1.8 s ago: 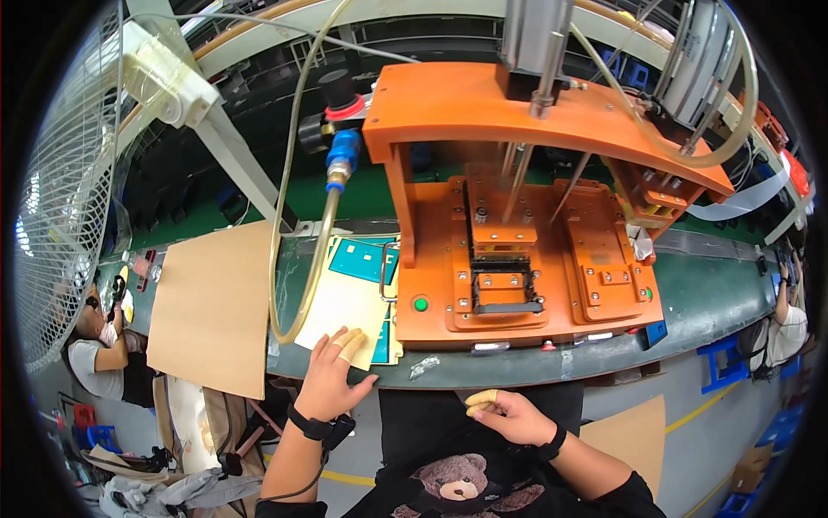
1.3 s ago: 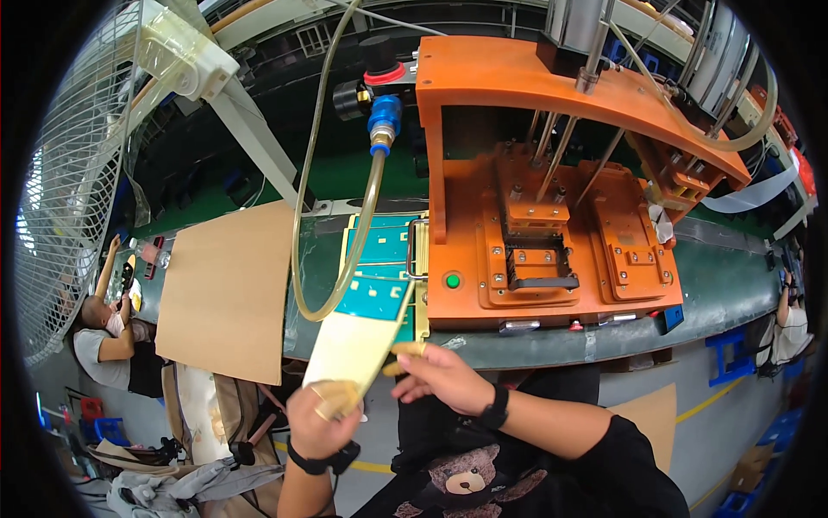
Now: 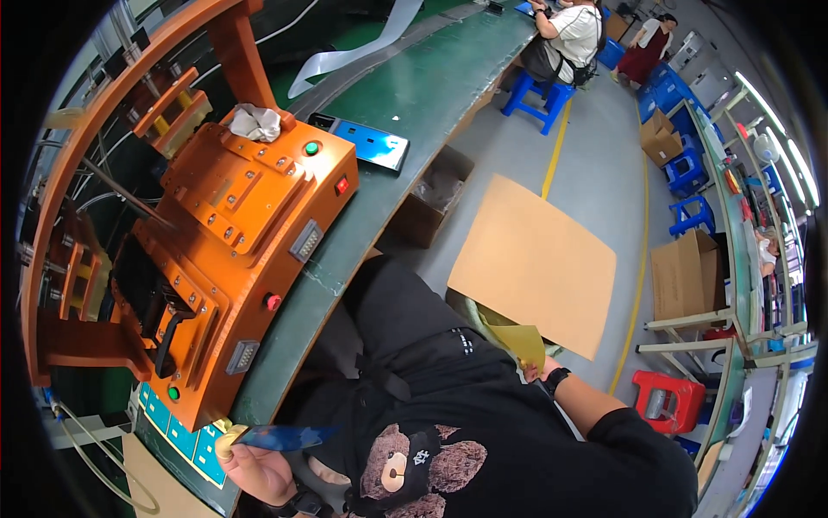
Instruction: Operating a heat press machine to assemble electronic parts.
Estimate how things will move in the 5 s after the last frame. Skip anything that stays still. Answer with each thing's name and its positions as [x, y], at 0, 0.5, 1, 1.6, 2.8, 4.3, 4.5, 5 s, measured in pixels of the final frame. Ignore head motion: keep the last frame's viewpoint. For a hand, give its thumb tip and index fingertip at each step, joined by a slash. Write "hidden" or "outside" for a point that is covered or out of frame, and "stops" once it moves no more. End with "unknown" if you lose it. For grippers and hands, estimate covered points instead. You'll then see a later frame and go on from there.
black phone frame: [153, 300] [153, 300] [148, 306] [400, 106] hidden hidden hidden hidden
teal adhesive film: [287, 438] [283, 418] [249, 428] [174, 329] [168, 303] hidden hidden hidden
left hand: [235, 448]/[234, 434] [242, 443]/[237, 435] [208, 440]/[202, 432] [135, 327]/[124, 308] [152, 308]/[146, 286] [192, 359]/[156, 311] [202, 368]/[138, 319] [229, 440]/[192, 433]
right hand: [525, 349]/[522, 357] [494, 292]/[507, 287] [195, 338]/[165, 334] [471, 78]/[460, 76] [280, 82]/[286, 79] [330, 334]/[316, 339] [351, 335]/[339, 334] [331, 371]/[321, 368]

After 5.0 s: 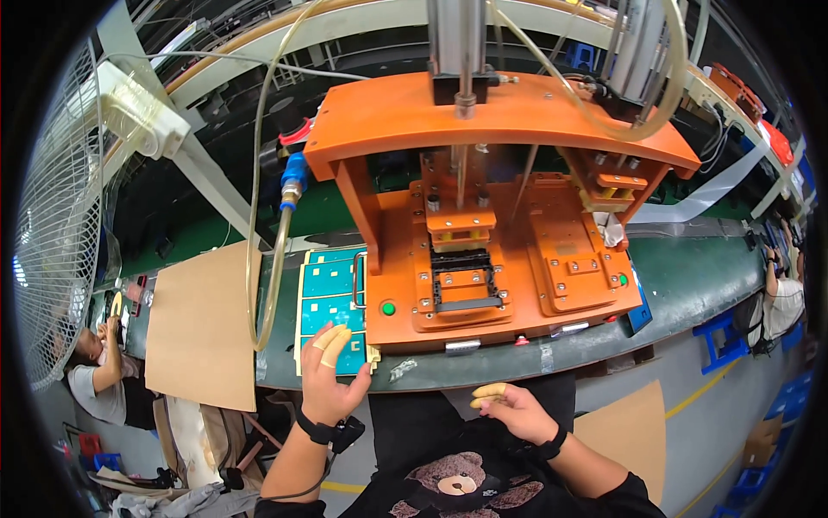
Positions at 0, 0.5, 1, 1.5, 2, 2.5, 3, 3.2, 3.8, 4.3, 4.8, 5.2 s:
black phone frame: [463, 275] [463, 275] [463, 275] [471, 253] [690, 299] [638, 206] hidden hidden hidden hidden hidden hidden
black phone frame: hidden hidden hidden hidden hidden hidden hidden hidden [688, 251] [523, 329] [462, 267] [461, 268]
teal adhesive film: [344, 355] [333, 354] [222, 336] [393, 387] [449, 273] [453, 234] [439, 243] [454, 239] [454, 239] [454, 239] hidden hidden
yellow backing sheet: [331, 317] [331, 317] [333, 337] [358, 347] stops
left hand: [366, 367]/[349, 334] [366, 378]/[358, 367] [203, 346]/[209, 343] [359, 341]/[358, 340] [423, 233]/[424, 213] [414, 200]/[416, 178] [384, 238]/[392, 211] [397, 290]/[392, 259] [441, 367]/[437, 326] [513, 424]/[524, 364] [446, 319]/[462, 261] [400, 334]/[394, 276]
right hand: [482, 404]/[475, 396] [377, 372]/[371, 377] [381, 383]/[380, 379] [507, 296]/[502, 279] [728, 332]/[723, 322] [644, 212]/[637, 212] [598, 180]/[608, 178] [606, 189]/[626, 181] [702, 301]/[684, 287] [563, 402]/[500, 366] [537, 390]/[517, 377] [530, 408]/[518, 390]

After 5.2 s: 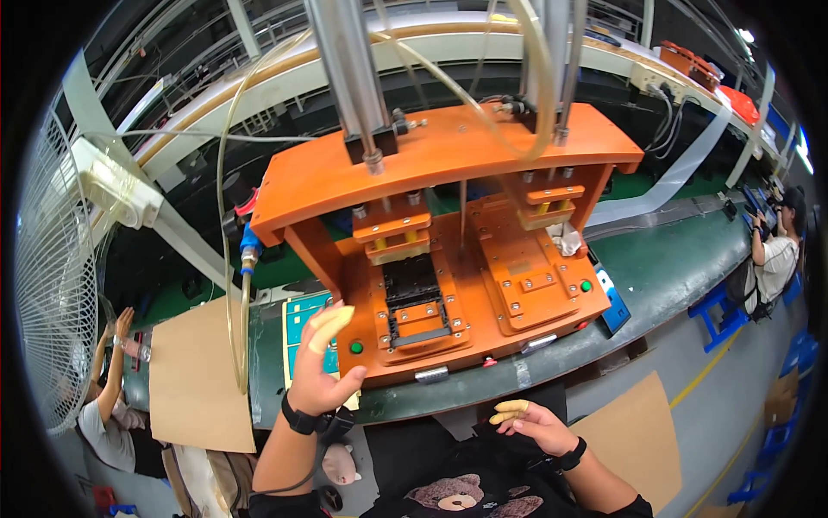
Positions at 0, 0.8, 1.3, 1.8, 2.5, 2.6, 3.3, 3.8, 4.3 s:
black phone frame: [414, 300] [414, 300] [414, 300] [414, 300] [414, 300] [414, 300] [452, 316] [647, 227] hidden
teal adhesive film: [309, 360] [309, 360] [309, 360] [317, 375] [261, 333] [246, 337] [379, 386] [395, 307] [396, 298]
yellow backing sheet: [298, 363] [298, 363] [298, 363] [305, 395] [306, 361] [303, 362] stops
left hand: [366, 372]/[353, 320] [351, 393]/[327, 354] [355, 388]/[343, 369] [361, 397]/[352, 382] [245, 337]/[247, 335] [230, 340]/[232, 337] [331, 344]/[339, 341] [366, 272]/[372, 252] [375, 277]/[377, 256]
right hand: [513, 424]/[498, 409] [455, 447]/[441, 430] [392, 448]/[382, 431] [374, 429]/[366, 415] [339, 432]/[335, 401] [339, 432]/[335, 401] [521, 357]/[516, 337] [676, 259]/[669, 255] [583, 192]/[589, 192]

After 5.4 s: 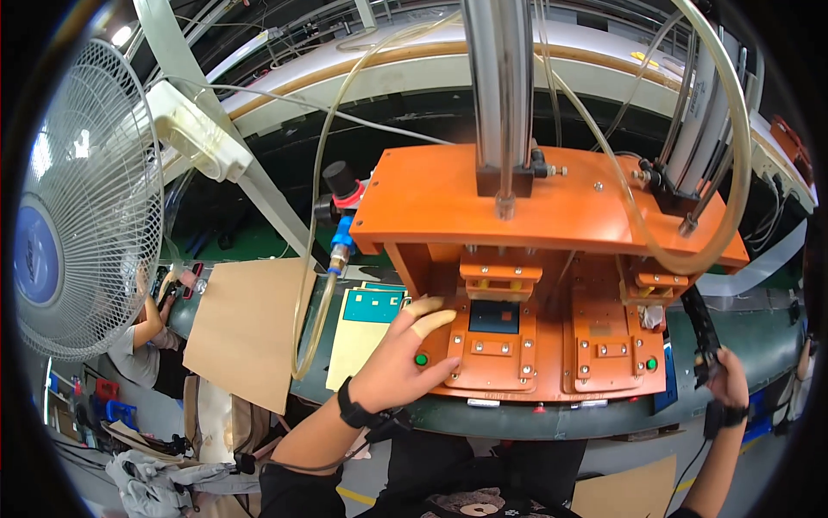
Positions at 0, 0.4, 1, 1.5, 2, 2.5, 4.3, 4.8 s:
black phone frame: [701, 330] [590, 424] [498, 348] [496, 337] [486, 336] stops
teal adhesive film: [373, 306] [373, 306] [373, 306] [373, 306] [373, 306] [373, 306] [323, 386] [360, 406]
yellow backing sheet: [361, 343] [361, 343] [361, 343] [361, 343] [361, 343] [361, 343] [579, 495] outside
left hand: [453, 364]/[451, 317] [492, 514]/[521, 469] [459, 391]/[483, 340] [460, 380]/[487, 325] [422, 404]/[416, 358] [379, 409]/[382, 396] [292, 359]/[305, 352] [343, 365]/[356, 361]
right hand: [721, 352]/[712, 349] [597, 504]/[553, 469] [542, 448]/[515, 416] [523, 475]/[517, 452] [498, 473]/[494, 452] [461, 461]/[454, 442] [602, 496]/[602, 486] outside

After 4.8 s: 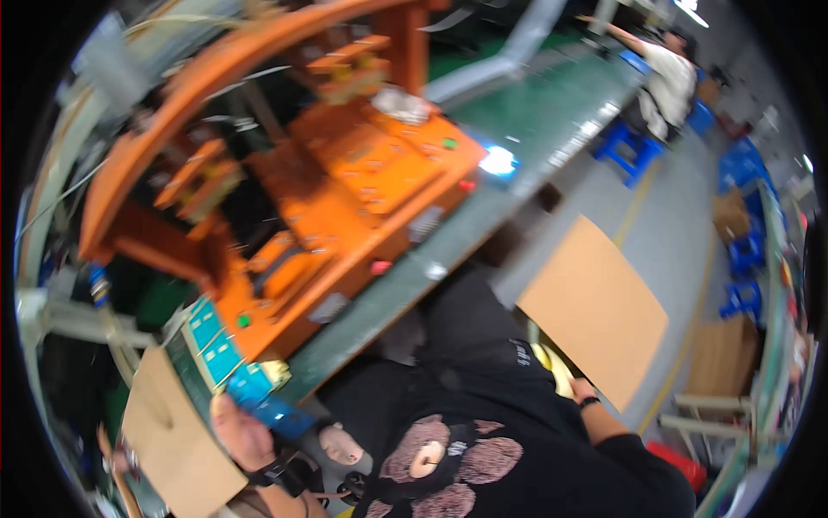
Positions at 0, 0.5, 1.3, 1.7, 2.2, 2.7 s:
black phone frame: [259, 233] [259, 233] [569, 124] [531, 125] [513, 136] [522, 132]
teal adhesive film: hidden hidden [556, 118] [519, 121] [502, 130] hidden
teal adhesive film: [272, 412] [286, 397] [283, 232] [278, 229] stops
left hand: [226, 391]/[233, 378] [237, 384]/[240, 374] [252, 204]/[235, 186] [250, 220]/[239, 201] [204, 335]/[194, 328] [168, 279]/[154, 287]
right hand: [573, 392]/[572, 384] [399, 309]/[386, 263] [626, 159]/[617, 150] [572, 151]/[565, 147] [557, 152]/[558, 165] [597, 160]/[592, 163]

